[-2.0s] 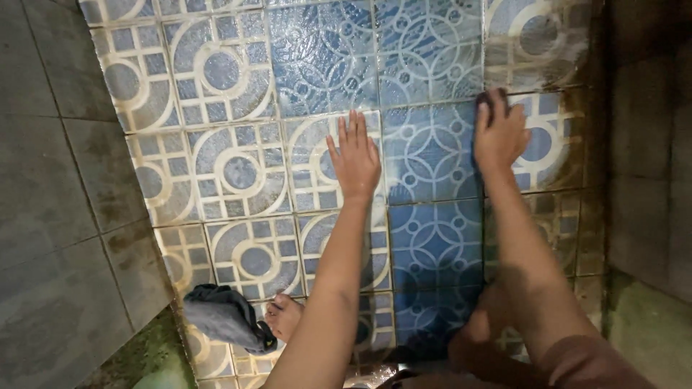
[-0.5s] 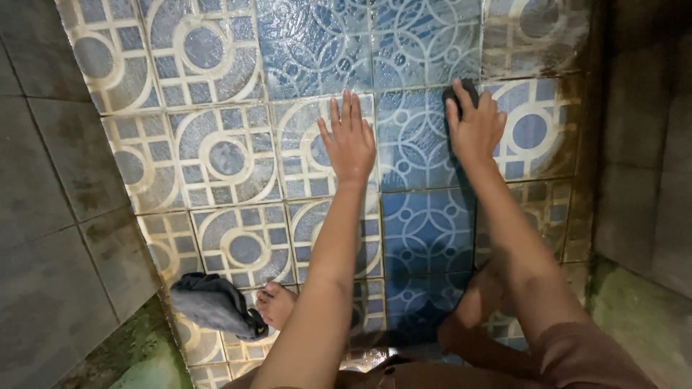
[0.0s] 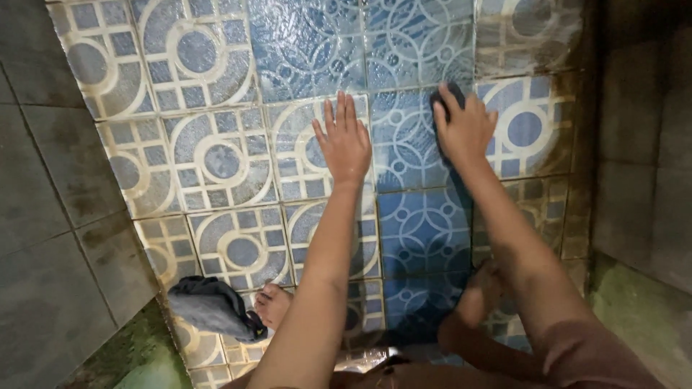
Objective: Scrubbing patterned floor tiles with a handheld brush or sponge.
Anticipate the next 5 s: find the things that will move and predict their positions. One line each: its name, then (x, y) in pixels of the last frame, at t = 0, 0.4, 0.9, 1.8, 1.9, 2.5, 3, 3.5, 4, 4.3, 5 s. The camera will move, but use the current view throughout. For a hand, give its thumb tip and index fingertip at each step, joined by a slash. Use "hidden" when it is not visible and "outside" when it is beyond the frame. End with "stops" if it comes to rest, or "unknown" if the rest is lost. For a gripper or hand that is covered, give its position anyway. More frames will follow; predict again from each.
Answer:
small black scrub brush: (448, 103) (450, 140) (416, 136) (490, 91) (459, 129) (421, 175) (389, 170) (387, 155) (384, 105) (379, 152) (376, 108)
left hand: (359, 121)/(349, 96) (358, 123)/(348, 97) (359, 123)/(349, 97) (351, 128)/(346, 99) (351, 127)/(347, 98) (353, 123)/(347, 97) (349, 127)/(347, 97) (350, 130)/(354, 104) (353, 133)/(356, 108) (351, 133)/(355, 107) (346, 130)/(352, 106)
right hand: (435, 105)/(441, 89) (437, 142)/(442, 126) (404, 141)/(405, 125) (481, 86)/(492, 77) (449, 130)/(456, 117) (410, 183)/(407, 163) (377, 178)/(376, 158) (377, 162)/(389, 148) (369, 107)/(372, 91) (367, 155)/(369, 140) (361, 110)/(370, 95)

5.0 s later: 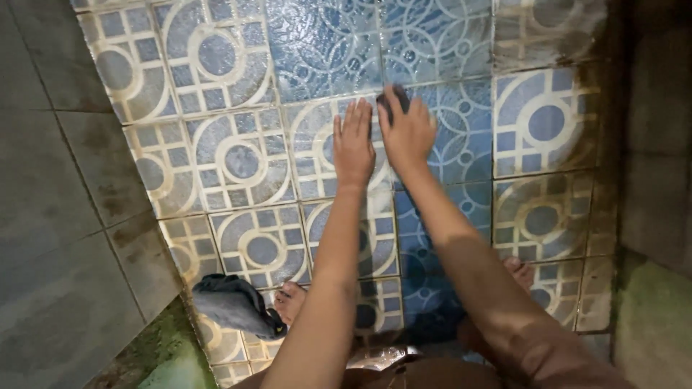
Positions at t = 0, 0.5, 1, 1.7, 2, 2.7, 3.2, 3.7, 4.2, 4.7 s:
small black scrub brush: (394, 104) (490, 128) (472, 135) (476, 107) (446, 146) (471, 99) (466, 102) (466, 138) (485, 131) (485, 124)
right hand: (379, 106)/(388, 91) (479, 127)/(490, 111) (461, 138)/(470, 123) (466, 109)/(475, 90) (432, 154)/(436, 133) (458, 101)/(464, 80) (453, 106)/(461, 87) (454, 145)/(458, 125) (471, 138)/(474, 119) (470, 130)/(478, 112)

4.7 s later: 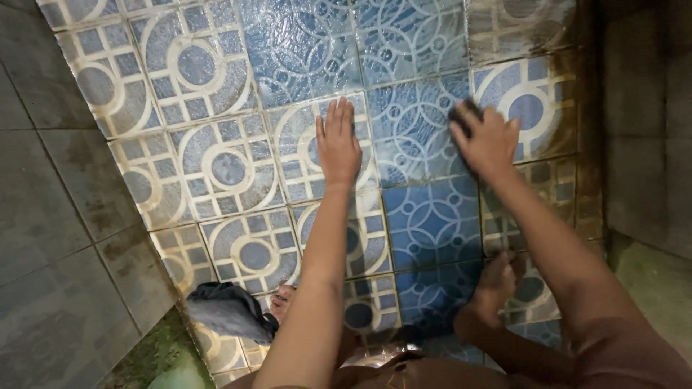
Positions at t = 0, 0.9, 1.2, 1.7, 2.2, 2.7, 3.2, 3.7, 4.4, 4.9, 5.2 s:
small black scrub brush: (465, 118) (438, 149) (449, 117) (448, 93) (450, 88) (460, 70) (421, 86) (398, 115) (459, 84) (463, 127) (430, 181)
right hand: (451, 125)/(457, 106) (427, 157)/(425, 138) (432, 123)/(440, 103) (433, 100)/(439, 80) (435, 94)/(443, 74) (441, 76)/(456, 63) (410, 98)/(431, 88) (389, 128)/(391, 108) (443, 87)/(458, 66) (448, 129)/(459, 114) (417, 193)/(418, 170)

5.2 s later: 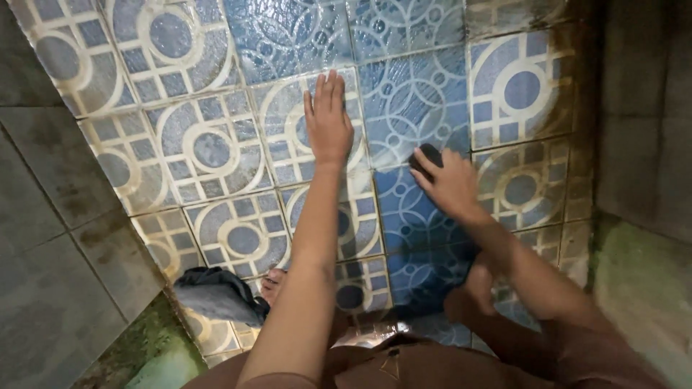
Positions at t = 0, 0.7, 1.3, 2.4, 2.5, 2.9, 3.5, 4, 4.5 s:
small black scrub brush: (427, 161) (484, 108) (440, 172) (472, 117) (467, 120) (489, 102) (442, 158) (455, 136) (441, 118)
right hand: (414, 173)/(415, 150) (469, 112)/(481, 91) (426, 182)/(427, 159) (455, 123)/(467, 100) (451, 126)/(462, 103) (474, 104)/(487, 85) (428, 169)/(432, 146) (438, 139)/(460, 139) (428, 123)/(445, 118)

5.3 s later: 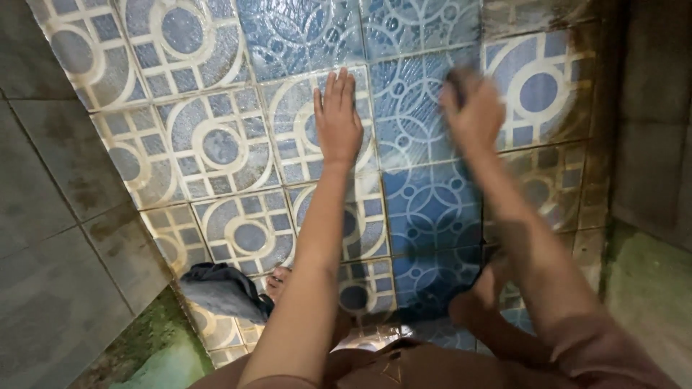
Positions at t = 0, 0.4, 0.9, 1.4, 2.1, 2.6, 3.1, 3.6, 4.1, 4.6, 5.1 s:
small black scrub brush: (462, 85) (477, 63) (483, 72) (434, 105) (460, 41) (392, 73) (391, 132) (398, 157) (373, 108) (422, 88) (429, 55)
right hand: (448, 84)/(459, 79) (462, 66)/(476, 41) (470, 73)/(481, 49) (421, 113)/(437, 97) (445, 43)/(458, 21) (378, 81)/(403, 67) (383, 150)/(390, 132) (389, 172)/(386, 155) (359, 119)/(361, 98) (411, 92)/(416, 91) (415, 53)/(428, 34)

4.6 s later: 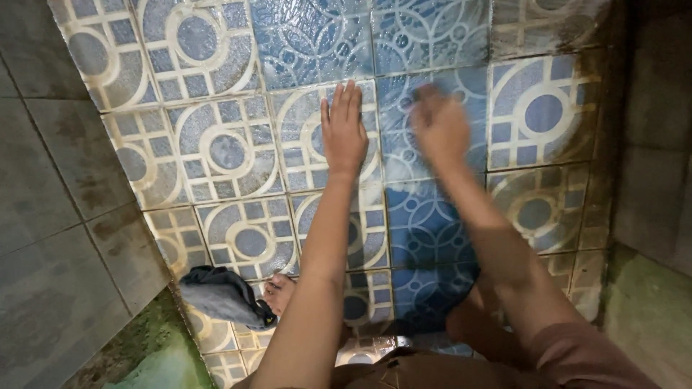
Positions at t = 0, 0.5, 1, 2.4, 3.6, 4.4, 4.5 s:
small black scrub brush: (428, 100) (436, 69) (474, 59) (441, 116) (499, 128) (412, 131) (381, 147)
right hand: (417, 104)/(422, 103) (422, 66)/(435, 48) (463, 54)/(480, 46) (428, 125)/(438, 108) (484, 122)/(505, 111) (396, 129)/(415, 139) (369, 154)/(371, 132)

